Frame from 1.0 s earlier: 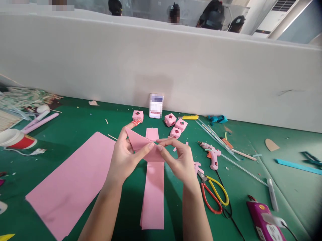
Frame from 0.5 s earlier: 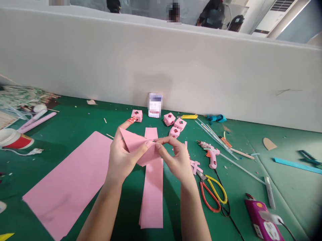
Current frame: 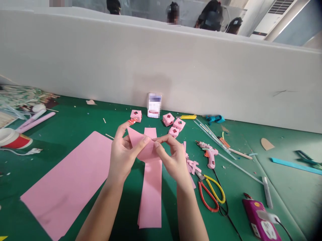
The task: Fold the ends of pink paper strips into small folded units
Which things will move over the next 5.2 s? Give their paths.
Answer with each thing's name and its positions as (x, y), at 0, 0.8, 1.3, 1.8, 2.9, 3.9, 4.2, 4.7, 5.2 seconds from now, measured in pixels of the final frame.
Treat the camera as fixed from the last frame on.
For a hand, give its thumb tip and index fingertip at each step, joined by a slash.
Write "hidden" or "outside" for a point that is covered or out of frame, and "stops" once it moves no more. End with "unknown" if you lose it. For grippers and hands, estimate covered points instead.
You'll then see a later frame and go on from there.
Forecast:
folded pink paper strip: (144, 145) (149, 148) (150, 147) (147, 148) (157, 141) (154, 144) (134, 135) (153, 145) (155, 145)
left hand: (149, 138)/(135, 121) (151, 138)/(137, 121) (152, 140)/(139, 125) (148, 141)/(136, 126) (159, 147)/(155, 126) (147, 141)/(152, 136) (131, 135)/(131, 130) (152, 145)/(155, 135) (150, 144)/(153, 132)
right hand: (156, 143)/(154, 147) (157, 144)/(156, 146) (159, 145)/(158, 147) (153, 145)/(152, 147) (165, 138)/(161, 136) (163, 144)/(160, 146) (186, 137)/(184, 136) (160, 144)/(158, 146) (164, 144)/(162, 145)

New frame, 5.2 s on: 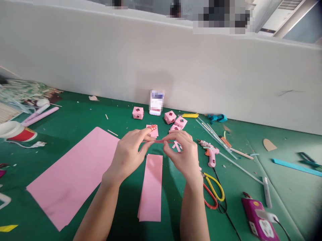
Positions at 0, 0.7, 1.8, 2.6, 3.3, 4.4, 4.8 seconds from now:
left hand: (152, 140)/(155, 129) (149, 139)/(152, 130) (132, 130)/(134, 124) (141, 136)/(150, 128) (148, 142)/(154, 128) (156, 142)/(145, 122) (155, 140)/(144, 121)
right hand: (166, 141)/(163, 142) (175, 139)/(173, 139) (179, 138)/(177, 140) (164, 143)/(165, 136) (156, 150)/(159, 135) (162, 144)/(162, 144) (162, 143)/(161, 144)

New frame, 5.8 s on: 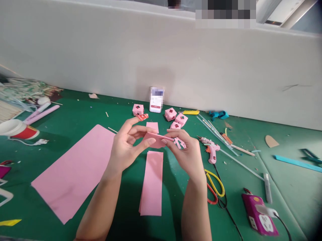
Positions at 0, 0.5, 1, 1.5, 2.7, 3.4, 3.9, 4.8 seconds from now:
folded pink paper strip: (157, 141) (154, 145) (150, 153) (149, 154) (150, 146) (151, 148) (152, 148) (154, 146)
left hand: (155, 138)/(145, 119) (153, 132)/(144, 118) (155, 131)/(147, 120) (155, 131)/(148, 122) (159, 140)/(147, 125) (161, 144)/(150, 126) (162, 144)/(152, 126) (154, 140)/(145, 124)
right hand: (164, 139)/(163, 139) (164, 137)/(165, 137) (158, 146)/(161, 143) (157, 145)/(159, 148) (162, 141)/(162, 142) (164, 142)/(163, 143) (162, 141)/(163, 143) (165, 140)/(165, 142)

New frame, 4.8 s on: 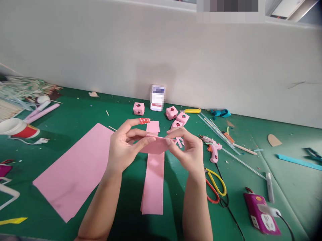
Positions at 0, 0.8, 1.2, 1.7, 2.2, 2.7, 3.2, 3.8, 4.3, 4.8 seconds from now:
left hand: (155, 140)/(146, 122) (160, 141)/(151, 128) (160, 141)/(151, 127) (157, 138)/(148, 121) (159, 138)/(153, 123) (155, 134)/(147, 122) (155, 133)/(145, 120) (159, 136)/(149, 120) (158, 136)/(149, 121) (159, 137)/(153, 125)
right hand: (167, 139)/(167, 141) (163, 139)/(164, 142) (162, 140)/(163, 141) (162, 141)/(163, 142) (161, 142)/(162, 143) (163, 139)/(162, 140) (163, 138)/(162, 136) (161, 138)/(161, 139) (167, 137)/(165, 138) (164, 139)/(162, 138)

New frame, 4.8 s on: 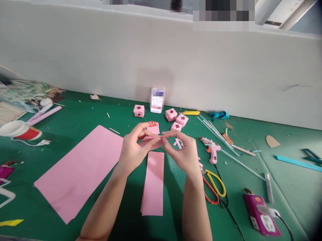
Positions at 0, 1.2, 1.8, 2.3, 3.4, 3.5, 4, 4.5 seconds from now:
folded pink paper strip: (152, 142) (132, 135) (159, 136) (160, 141) (152, 142) (144, 139) (158, 144) (157, 145)
left hand: (159, 138)/(154, 127) (137, 125)/(125, 112) (166, 141)/(166, 126) (160, 138)/(157, 128) (149, 135)/(139, 121) (143, 133)/(126, 116) (153, 135)/(140, 116) (156, 140)/(153, 121)
right hand: (163, 140)/(161, 139) (175, 137)/(174, 137) (168, 136)/(166, 131) (172, 138)/(168, 137) (176, 138)/(175, 138) (178, 135)/(178, 135) (170, 135)/(171, 136) (159, 139)/(158, 140)

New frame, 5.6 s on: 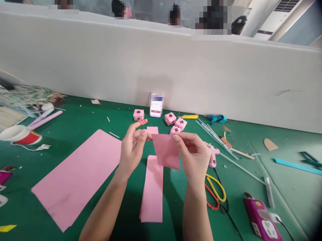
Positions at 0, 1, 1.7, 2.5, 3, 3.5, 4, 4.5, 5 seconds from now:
folded pink paper strip: (167, 150) (155, 146) (157, 141) (154, 145) (154, 139) (153, 143) (152, 159) (154, 152) (155, 151)
left hand: (147, 130)/(147, 123) (156, 137)/(142, 120) (156, 138)/(143, 120) (147, 130)/(144, 122) (154, 136)/(145, 124) (157, 139)/(147, 126) (159, 142)/(152, 127) (159, 142)/(153, 126) (158, 140)/(151, 125)
right hand: (176, 137)/(175, 137) (165, 140)/(165, 131) (169, 138)/(167, 131) (173, 140)/(164, 137) (174, 141)/(163, 135) (163, 140)/(162, 140) (164, 138)/(163, 138) (163, 139)/(163, 136) (162, 140)/(163, 133)

